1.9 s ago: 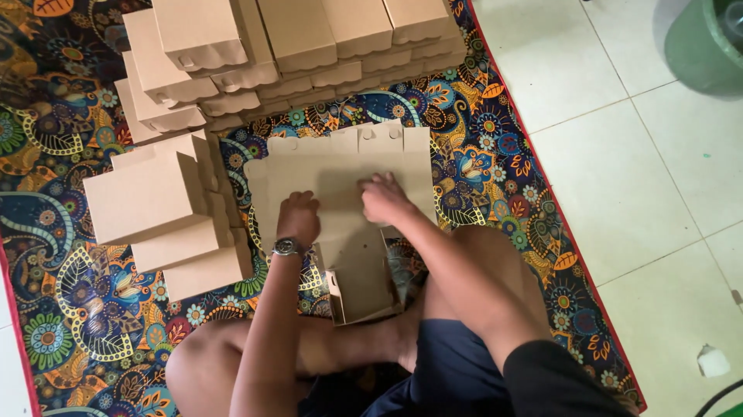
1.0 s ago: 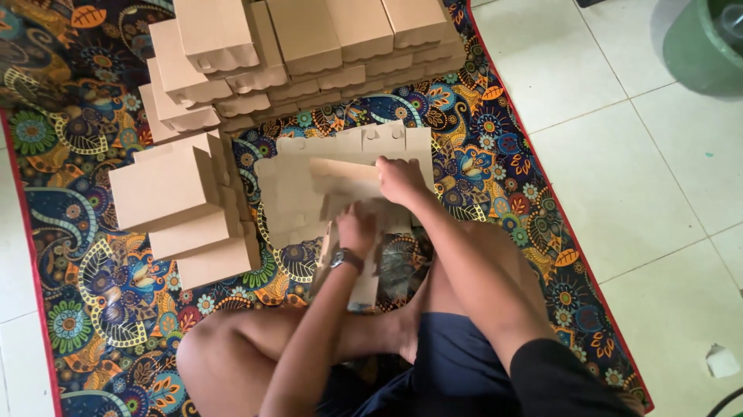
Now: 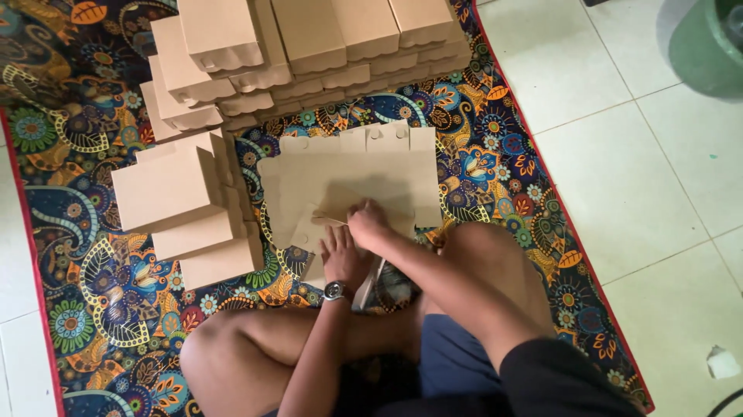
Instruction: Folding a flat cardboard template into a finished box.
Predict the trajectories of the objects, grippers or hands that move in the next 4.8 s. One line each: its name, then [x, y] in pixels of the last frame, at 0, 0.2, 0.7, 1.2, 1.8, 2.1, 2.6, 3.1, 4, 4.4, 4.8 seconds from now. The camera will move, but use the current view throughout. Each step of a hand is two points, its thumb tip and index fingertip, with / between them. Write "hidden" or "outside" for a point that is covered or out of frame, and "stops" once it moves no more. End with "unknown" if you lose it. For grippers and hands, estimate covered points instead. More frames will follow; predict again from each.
brown cardboard box template: [342, 237] [343, 233] [359, 214] [358, 218] [360, 216] [363, 221] [378, 182] [378, 173] [369, 178] stops
left hand: [374, 252]/[347, 225] [370, 258]/[349, 229] [382, 253]/[358, 226] [382, 255]/[361, 225] [378, 259]/[358, 225] [381, 258]/[357, 232] [373, 252]/[355, 220] [327, 235]/[309, 218] [352, 235]/[326, 215] [364, 241]/[347, 221] [362, 241]/[345, 221]
right hand: [355, 221]/[356, 207] [367, 220]/[364, 211] [383, 189]/[381, 190] [352, 214]/[353, 204] [402, 224]/[401, 202] [389, 217]/[376, 193] [391, 258]/[376, 229] [390, 235]/[381, 224] [396, 220]/[397, 203] [390, 231]/[380, 202] [392, 234]/[377, 201]

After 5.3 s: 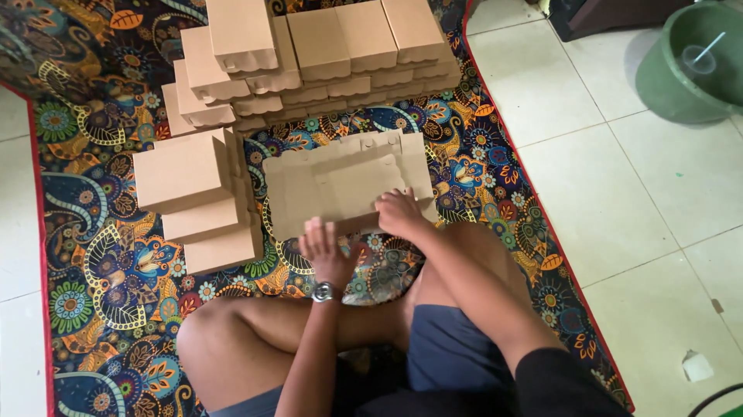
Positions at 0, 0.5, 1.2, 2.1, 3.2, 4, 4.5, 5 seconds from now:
brown cardboard box template: [358, 195] [357, 197] [359, 198] [370, 217] [355, 187] stops
left hand: [357, 239]/[333, 220] [377, 254]/[368, 232] [385, 248]/[371, 226] [338, 253]/[337, 250] [327, 239]/[327, 243] [341, 238]/[340, 244] [341, 237]/[343, 249] [344, 237]/[346, 245]
right hand: [384, 213]/[382, 215] [364, 214]/[363, 184] [368, 216]/[365, 190] [376, 282]/[376, 252] [353, 246]/[360, 250] [350, 247]/[350, 242] stops

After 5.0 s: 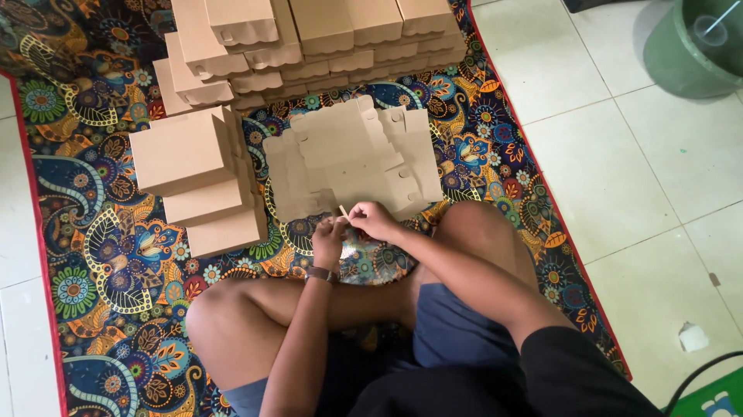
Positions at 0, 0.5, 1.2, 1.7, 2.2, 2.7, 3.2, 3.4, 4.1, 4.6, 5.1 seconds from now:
brown cardboard box template: [352, 161] [350, 160] [354, 170] [346, 170] [331, 170] [327, 166] [330, 169] [332, 170] [357, 188] [366, 191] [363, 197]
left hand: [344, 216]/[346, 224] [350, 221]/[354, 219] [352, 222]/[344, 213] [321, 225]/[308, 206] [370, 223]/[366, 223] [350, 220]/[350, 209] [354, 225]/[358, 211] [348, 223]/[353, 206] [369, 234]/[354, 196] [341, 215]/[342, 214] [337, 217]/[338, 217]
right hand: [351, 223]/[349, 219] [356, 222]/[350, 213] [360, 225]/[355, 225] [390, 196]/[402, 169] [371, 204]/[374, 208] [359, 213]/[367, 221] [356, 218]/[360, 208] [355, 212]/[366, 193] [372, 179]/[379, 175] [361, 202]/[358, 200] [353, 221]/[351, 217]

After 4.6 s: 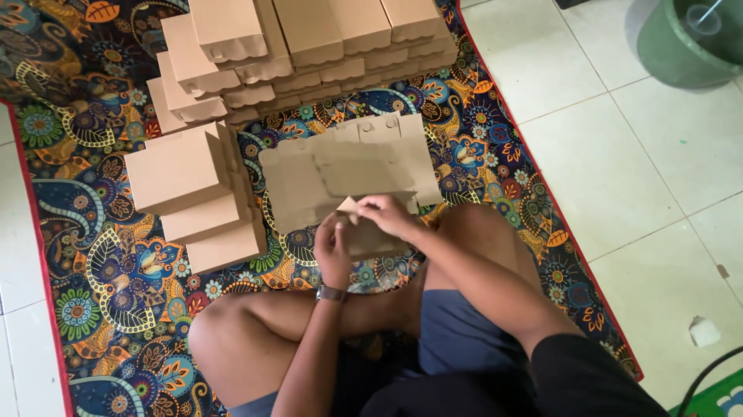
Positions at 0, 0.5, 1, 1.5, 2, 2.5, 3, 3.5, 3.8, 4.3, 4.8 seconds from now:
brown cardboard box template: [363, 199] [361, 205] [361, 205] [363, 206] [341, 193] [344, 179] [346, 186] [334, 191] [336, 196] [328, 208] [330, 209]
left hand: [339, 225]/[340, 223] [336, 227]/[337, 226] [344, 228]/[343, 224] [347, 228]/[340, 219] [316, 221]/[317, 215] [357, 195]/[340, 202] [350, 185]/[331, 166] [349, 199]/[338, 175] [364, 210]/[354, 192] [361, 218]/[347, 194] [365, 226]/[356, 200]
right hand: [358, 211]/[355, 209] [352, 230]/[350, 226] [349, 223]/[347, 218] [353, 233]/[351, 230] [368, 188]/[397, 174] [376, 194]/[390, 166] [374, 203]/[376, 182] [375, 203]/[375, 208] [371, 203]/[378, 213] [364, 210]/[363, 210] [358, 215]/[364, 208]

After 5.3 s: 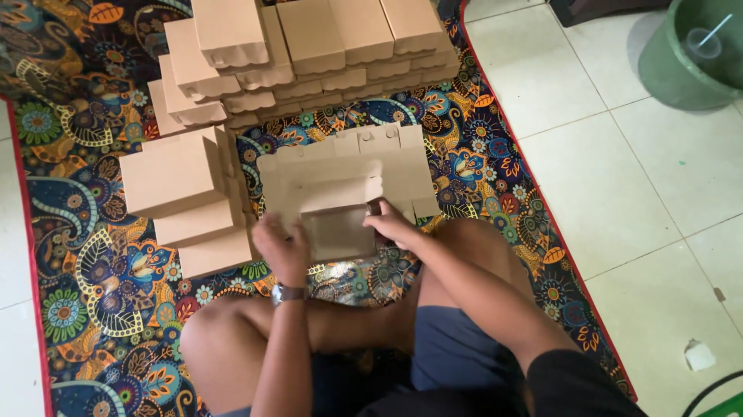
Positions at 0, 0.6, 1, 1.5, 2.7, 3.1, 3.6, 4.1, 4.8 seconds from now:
brown cardboard box template: [339, 211] [351, 222] [364, 222] [378, 226] [376, 221] stops
left hand: [302, 220]/[279, 212] [320, 215]/[306, 200] [330, 217]/[320, 203] [362, 225]/[364, 221] [343, 212]/[342, 215] [341, 212]/[342, 212] [340, 211]/[340, 213] [338, 212]/[339, 215] [341, 208]/[339, 208]
right hand: [362, 223]/[369, 208] [348, 224]/[351, 202] [341, 215]/[350, 207] [363, 186]/[367, 208] [351, 213]/[353, 214] stops

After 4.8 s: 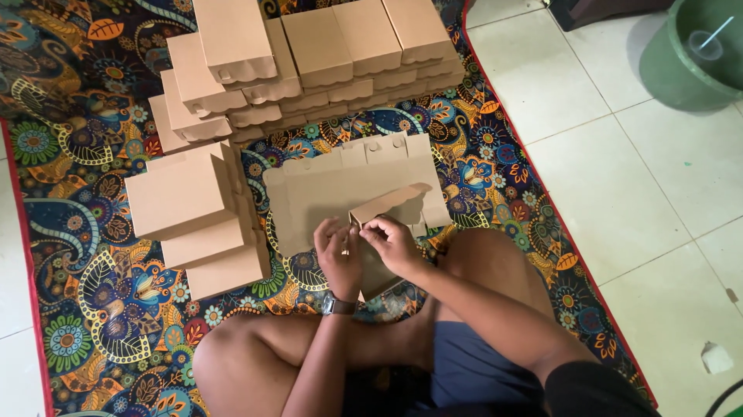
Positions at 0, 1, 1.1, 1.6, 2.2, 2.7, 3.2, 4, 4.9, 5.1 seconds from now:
brown cardboard box template: [387, 237] [371, 239] [364, 234] [344, 236] [336, 242] [338, 239] [338, 237] [335, 239] [350, 234] [350, 226]
left hand: [354, 229]/[352, 229] [344, 226]/[334, 215] [327, 224]/[319, 213] [355, 232]/[350, 236] [363, 235]/[367, 233] [367, 237]/[368, 229] [376, 248]/[365, 230] [364, 236]/[362, 223] [316, 237]/[296, 207] [318, 238]/[311, 209]
right hand: [361, 232]/[363, 234] [376, 221]/[380, 215] [389, 205]/[404, 196] [382, 218]/[381, 223] [370, 230]/[375, 233] [373, 230]/[380, 237] [373, 231]/[379, 239] [376, 231]/[375, 230] [386, 217]/[380, 185] [386, 213]/[374, 182]

